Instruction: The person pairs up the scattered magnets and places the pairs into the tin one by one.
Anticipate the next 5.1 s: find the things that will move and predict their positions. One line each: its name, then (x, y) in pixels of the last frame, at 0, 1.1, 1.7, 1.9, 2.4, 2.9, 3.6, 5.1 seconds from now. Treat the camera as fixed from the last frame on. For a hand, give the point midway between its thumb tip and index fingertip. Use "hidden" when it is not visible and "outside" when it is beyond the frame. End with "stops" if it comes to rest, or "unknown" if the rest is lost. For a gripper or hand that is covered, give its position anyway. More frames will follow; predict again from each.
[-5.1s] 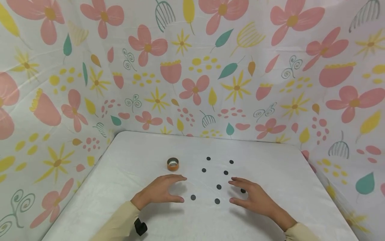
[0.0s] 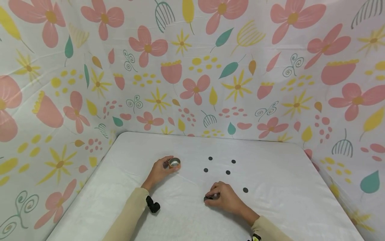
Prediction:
round black magnet: (205, 199) (207, 197) (200, 178) (194, 168) (179, 158) hidden hidden hidden
round black magnet: (207, 197) (209, 196) (200, 177) (195, 168) (179, 158) hidden hidden hidden
left hand: (182, 163) (182, 163) (182, 163) (183, 163) (182, 163) (182, 162) (182, 162) (216, 179)
right hand: (211, 200) (213, 198) (206, 180) (200, 170) (185, 159) (181, 161) (182, 161) (256, 184)

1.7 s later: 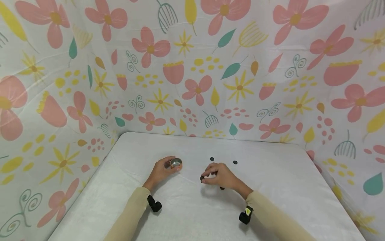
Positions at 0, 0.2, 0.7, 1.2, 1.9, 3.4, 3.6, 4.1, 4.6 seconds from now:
round black magnet: (202, 178) (196, 169) (180, 159) hidden hidden hidden hidden hidden hidden
round black magnet: (202, 177) (197, 168) (181, 158) hidden hidden hidden hidden hidden hidden
left hand: (184, 163) (184, 163) (184, 163) (183, 162) (183, 162) (218, 180) (223, 183) (226, 186) (228, 188)
right hand: (208, 180) (202, 170) (187, 159) (182, 161) (184, 161) (258, 184) (257, 188) (254, 191) (254, 193)

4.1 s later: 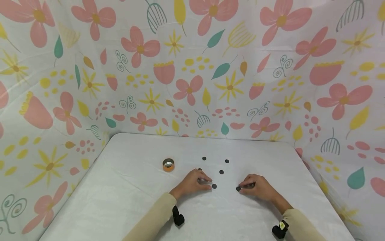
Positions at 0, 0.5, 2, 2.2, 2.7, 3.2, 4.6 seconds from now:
round black magnet: (214, 186) (215, 186) (222, 188) stops
round black magnet: (238, 189) (238, 189) (226, 188) (227, 188) (226, 188) (227, 189) (224, 186)
left hand: (218, 185) (220, 186) (227, 187) (227, 188) (227, 187) (202, 168) (174, 163)
right hand: (245, 189) (245, 191) (233, 189) (233, 190) (233, 189) (234, 181) (227, 188)

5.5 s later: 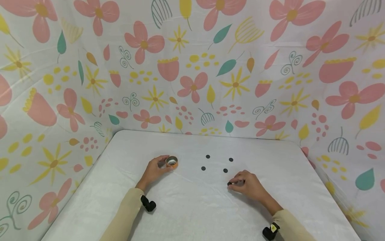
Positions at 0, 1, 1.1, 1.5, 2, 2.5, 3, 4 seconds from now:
round black magnet: (229, 183) (224, 177) (221, 175) (203, 166) (182, 162) (170, 160) hidden hidden
round black magnet: (230, 183) (225, 176) (222, 174) (204, 165) (183, 161) (170, 159) hidden hidden
right hand: (234, 186) (230, 178) (227, 176) (209, 166) (188, 163) (178, 160) (177, 160) (213, 159)

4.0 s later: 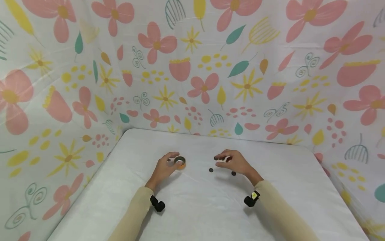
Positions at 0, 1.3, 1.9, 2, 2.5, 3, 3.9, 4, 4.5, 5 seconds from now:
round black magnet: (211, 170) (212, 170) (212, 170) (212, 171) (215, 171) stops
round black magnet: (233, 173) (233, 173) (233, 173) (233, 173) (227, 174) (223, 173) stops
left hand: (187, 158) (218, 169) (219, 170) (219, 170) (222, 171) (226, 173) (219, 165) (213, 161) (187, 157) (187, 161)
right hand: (222, 161) (242, 174) (241, 175) (240, 175) (234, 174) (230, 174) (232, 170) (232, 169) (224, 168) (223, 173)

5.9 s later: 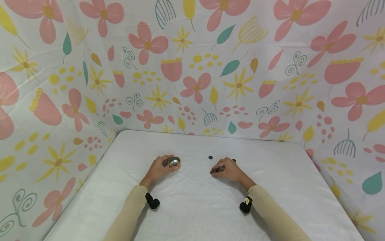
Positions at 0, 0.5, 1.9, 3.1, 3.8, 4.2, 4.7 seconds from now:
round black magnet: (212, 172) (212, 171) (210, 166) (174, 157) hidden hidden hidden
round black magnet: (214, 171) (213, 170) (211, 165) (175, 156) hidden hidden hidden
left hand: (182, 162) (182, 162) (182, 162) (182, 162) (182, 162) (181, 160) (193, 146)
right hand: (218, 173) (218, 172) (216, 167) (181, 158) (181, 159) (189, 157) (222, 153)

